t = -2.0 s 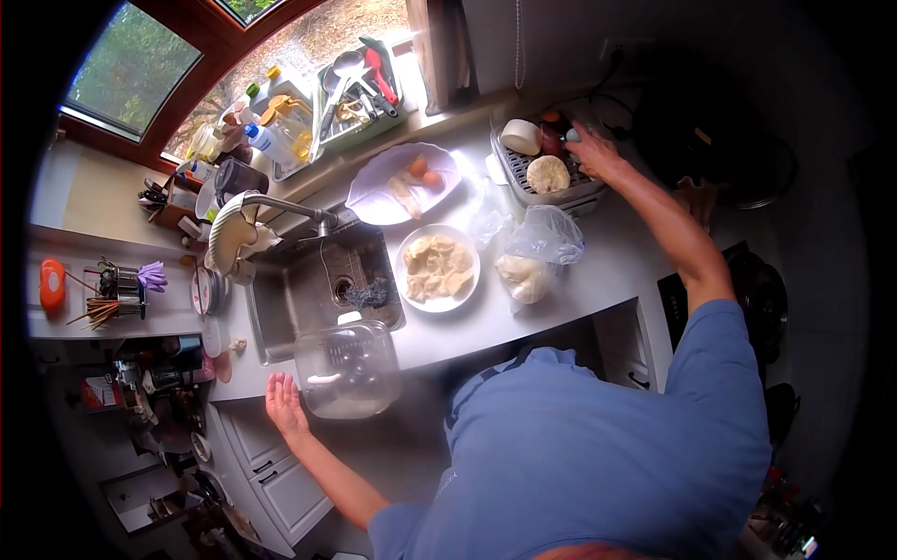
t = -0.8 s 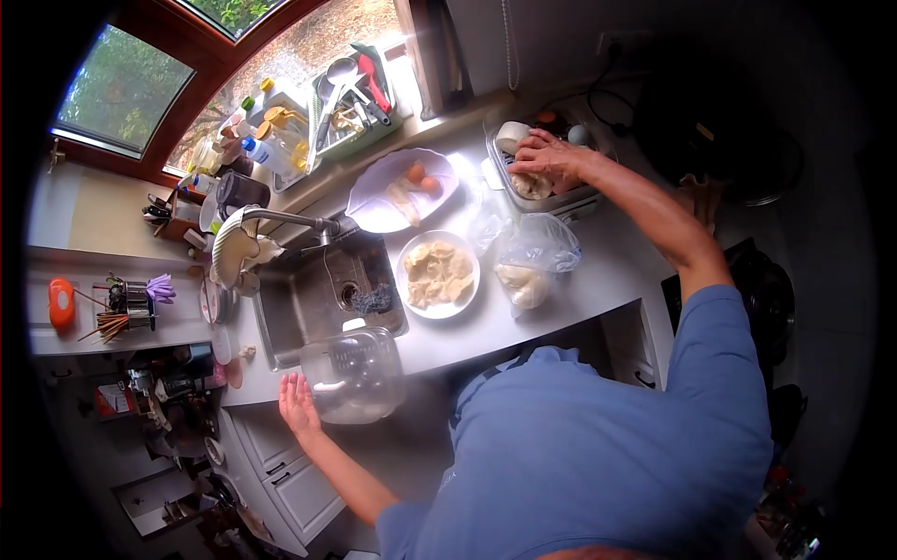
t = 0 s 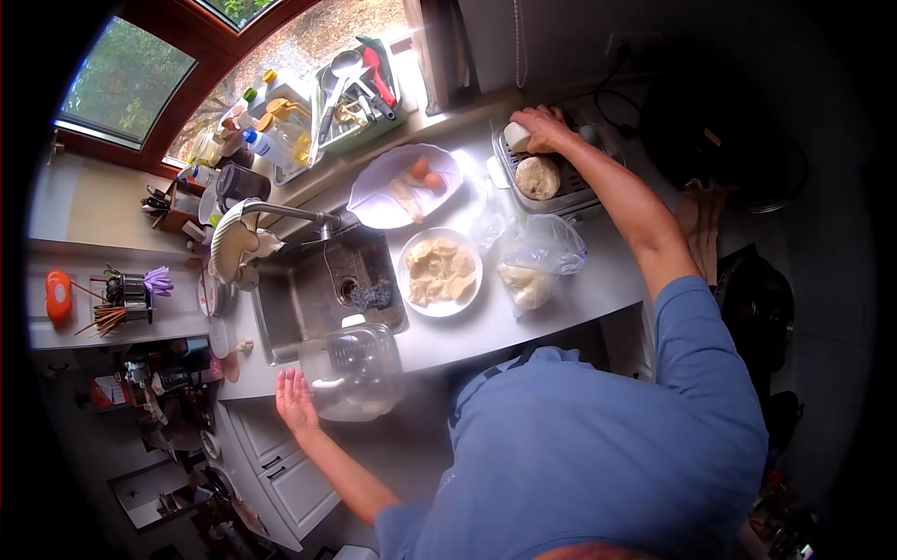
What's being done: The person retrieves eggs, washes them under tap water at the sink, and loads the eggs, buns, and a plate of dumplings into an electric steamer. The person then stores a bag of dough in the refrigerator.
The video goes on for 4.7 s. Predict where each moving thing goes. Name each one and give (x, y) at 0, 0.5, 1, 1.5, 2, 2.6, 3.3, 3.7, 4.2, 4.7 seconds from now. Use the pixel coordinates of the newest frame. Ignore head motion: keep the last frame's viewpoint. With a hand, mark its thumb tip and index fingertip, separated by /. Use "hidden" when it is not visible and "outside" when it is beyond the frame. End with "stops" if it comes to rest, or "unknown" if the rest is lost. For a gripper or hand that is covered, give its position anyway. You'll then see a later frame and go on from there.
clear plastic bag of dough: (537, 263) (537, 263) (537, 263) (537, 263) (537, 263) (537, 263) (537, 263) (536, 270) (585, 260) (606, 250)
left hand: (286, 380)/(283, 371) (281, 376)/(279, 366) (284, 376)/(281, 364) (290, 376)/(287, 365) (290, 372)/(287, 360) (282, 376)/(278, 363) (279, 349)/(277, 333) (266, 375)/(262, 358) (264, 373)/(260, 359) (278, 383)/(270, 371)
right hand: (530, 144)/(517, 125) (579, 123)/(571, 112) (549, 146)/(554, 117) (543, 134)/(550, 117) (535, 139)/(557, 130) (531, 127)/(542, 125) (541, 248)/(555, 218) (516, 274)/(522, 238) (606, 243)/(599, 237) (576, 228)/(580, 200)

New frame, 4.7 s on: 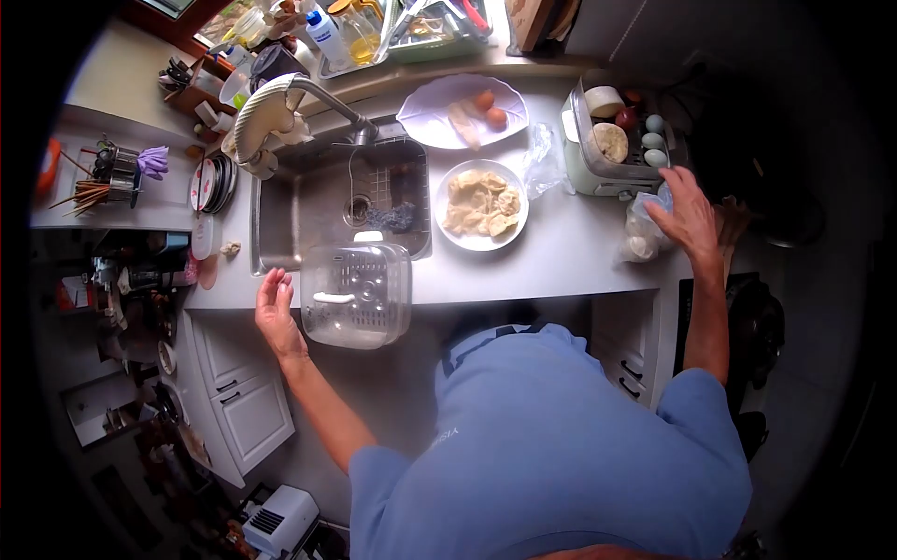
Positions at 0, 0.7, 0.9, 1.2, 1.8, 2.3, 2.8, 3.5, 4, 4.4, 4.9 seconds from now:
clear plastic bag of dough: (645, 231) (679, 223) stops
brown egg: (484, 101) (473, 108) (474, 106) (458, 90) (342, 149) (279, 195) (286, 177) (282, 182) (289, 180) (273, 182) (270, 183)
brown egg: (496, 116) (478, 112) (472, 111) (462, 110) (352, 166) (289, 208) hidden hidden hidden hidden hidden
metal faucet handle: hidden hidden hidden hidden hidden (328, 152) hidden hidden hidden (284, 167) (284, 167)
left hand: (282, 286)/(274, 270) (316, 442)/(305, 437) (313, 435)/(305, 430) (252, 354)/(247, 346) (267, 197)/(285, 188) (265, 191)/(281, 188) (273, 178)/(287, 170) (278, 174)/(287, 170) (282, 172)/(291, 170) (265, 182)/(277, 175) (254, 184)/(268, 174)
right hand: (657, 194)/(667, 171) (480, 112)/(476, 99) (478, 110)/(481, 97) (447, 101)/(450, 82) (273, 223)/(271, 199) (331, 163)/(329, 149) (278, 184)/(282, 187) (278, 176)/(278, 180) (285, 176)/(285, 175) (274, 183)/(272, 175) (275, 182)/(278, 174)

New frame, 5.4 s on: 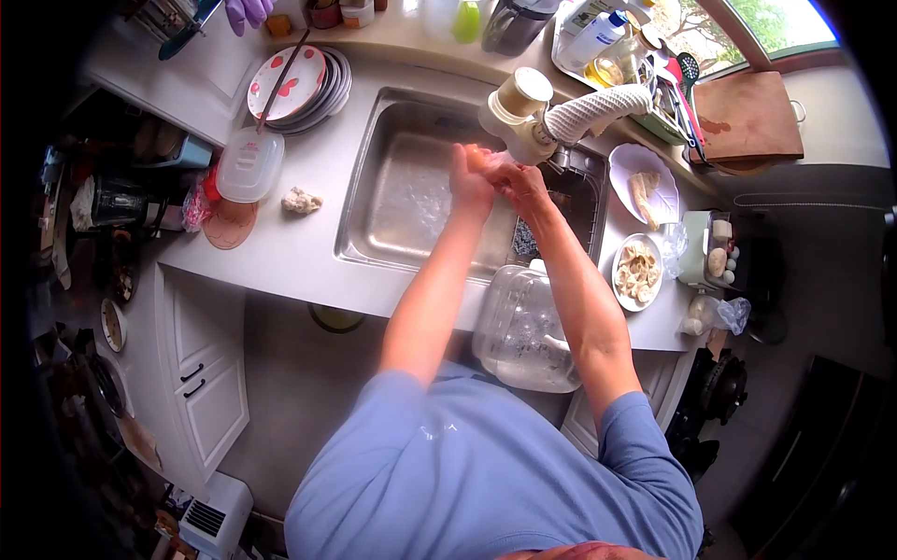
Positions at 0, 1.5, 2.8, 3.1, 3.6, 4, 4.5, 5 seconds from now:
brown egg: (475, 157) (480, 157) (479, 167) (480, 168) (488, 165) (481, 177) (465, 210) hidden
left hand: (453, 147)/(477, 149) (456, 149)/(481, 147) (467, 149)/(491, 155) (467, 149)/(490, 160) (503, 154)/(507, 160) (470, 153)/(493, 157) (464, 185)/(467, 193) (431, 177)/(427, 188)
right hand: (495, 168)/(491, 160) (496, 178)/(497, 163) (545, 173)/(545, 175) (551, 179)/(549, 176) (548, 177)/(547, 173) (549, 166)/(550, 171) (556, 180)/(553, 176) (664, 305)/(656, 296)

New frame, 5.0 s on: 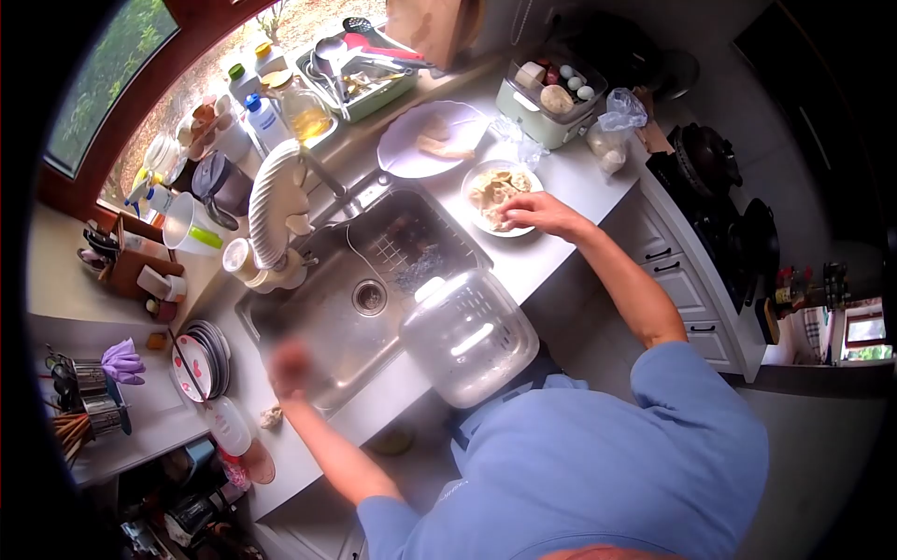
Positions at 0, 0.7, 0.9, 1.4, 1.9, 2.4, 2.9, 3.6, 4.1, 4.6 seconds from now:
brown egg: hidden hidden hidden hidden hidden (599, 84) (591, 85) (581, 86) stops
left hand: (278, 348)/(285, 354) (317, 427)/(320, 439) (310, 424)/(303, 438) (401, 327)/(400, 360) (638, 102)/(618, 107) (626, 78)/(606, 83) (598, 66)/(596, 78) (597, 83)/(582, 86) (603, 83)/(587, 86) (606, 80)/(599, 84)
right hand: (510, 216)/(502, 215) (621, 200)/(615, 198) (637, 166)/(630, 166) (595, 82)/(587, 75) (589, 95)/(571, 81) (575, 75)/(568, 65) (614, 74)/(599, 63) (595, 84)/(586, 74) (600, 79)/(592, 72) (634, 131)/(620, 109)

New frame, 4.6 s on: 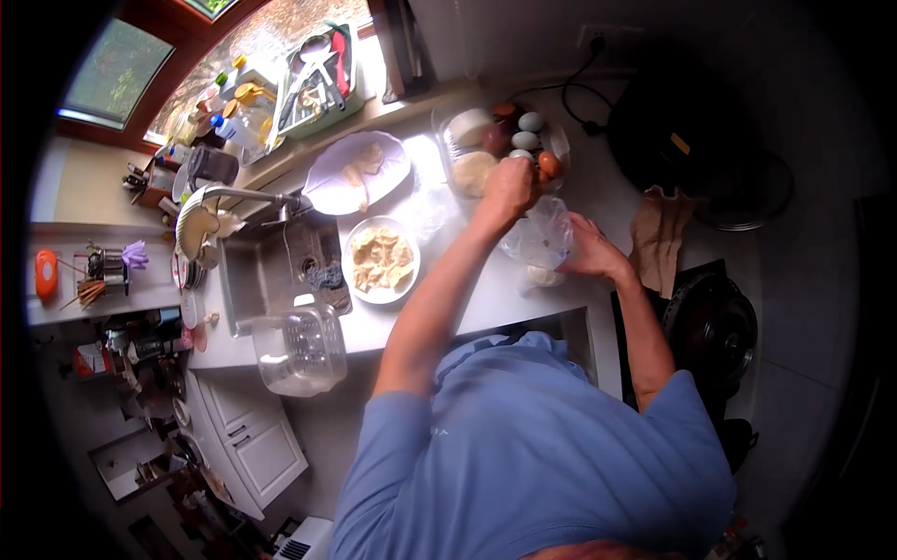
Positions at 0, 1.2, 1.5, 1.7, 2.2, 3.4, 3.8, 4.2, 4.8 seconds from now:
clear plastic bag of dough: (541, 244) (491, 268) stops
clear steamer lid with white handle: (297, 351) (297, 351) (297, 351) (295, 350) (263, 330) (505, 111) (495, 105) (495, 105) (510, 80)
clear perforated steamer tray: (308, 340) (308, 340) (308, 340) (309, 344) (284, 331) (500, 144) (486, 161) stops
left hand: (540, 174)/(529, 176) (236, 388)/(236, 385) (281, 392)/(297, 385) (283, 394)/(300, 376) (243, 380)/(256, 352) (423, 118)/(441, 118) (401, 131)/(413, 136) (341, 296)/(335, 291) (371, 299)/(370, 289)
right hand: (560, 262)/(560, 220) (381, 322)/(363, 301) (292, 301)/(300, 296) (287, 307)/(292, 311) (271, 283)/(275, 287) (572, 109)/(553, 104) (590, 117)/(576, 120) (542, 100)/(549, 76) (511, 66)/(516, 35)

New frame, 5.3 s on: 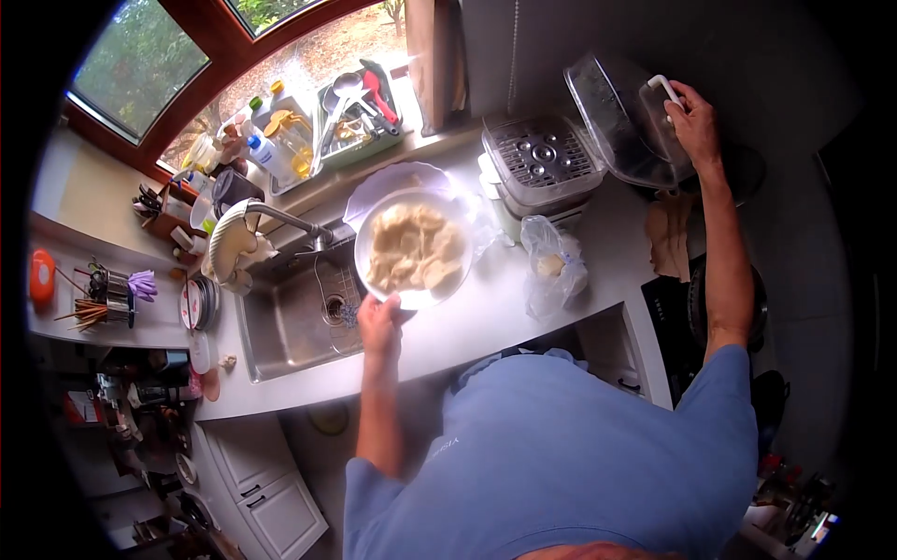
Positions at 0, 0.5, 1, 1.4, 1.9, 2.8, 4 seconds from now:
clear plastic bag of dough: (554, 269) (554, 269) (554, 269) (554, 269) (554, 269) (554, 269) (460, 307)
white plate of dumplings: (413, 249) (544, 130) (546, 144) stops
clear steamer lid with white handle: (629, 120) (648, 118) (623, 119) (580, 121) (543, 125) stops
left hand: (396, 295)/(397, 285) (521, 157)/(524, 152) (532, 155)/(534, 152) (534, 141)/(532, 146) (508, 171)/(501, 163) (541, 283)/(521, 238) (443, 304)/(443, 299)
right hand: (667, 101)/(669, 82) (696, 103)/(696, 85) (674, 99)/(671, 87) (627, 91)/(624, 80) (568, 100)/(555, 82) (595, 222)/(603, 209) (551, 228)/(563, 229)

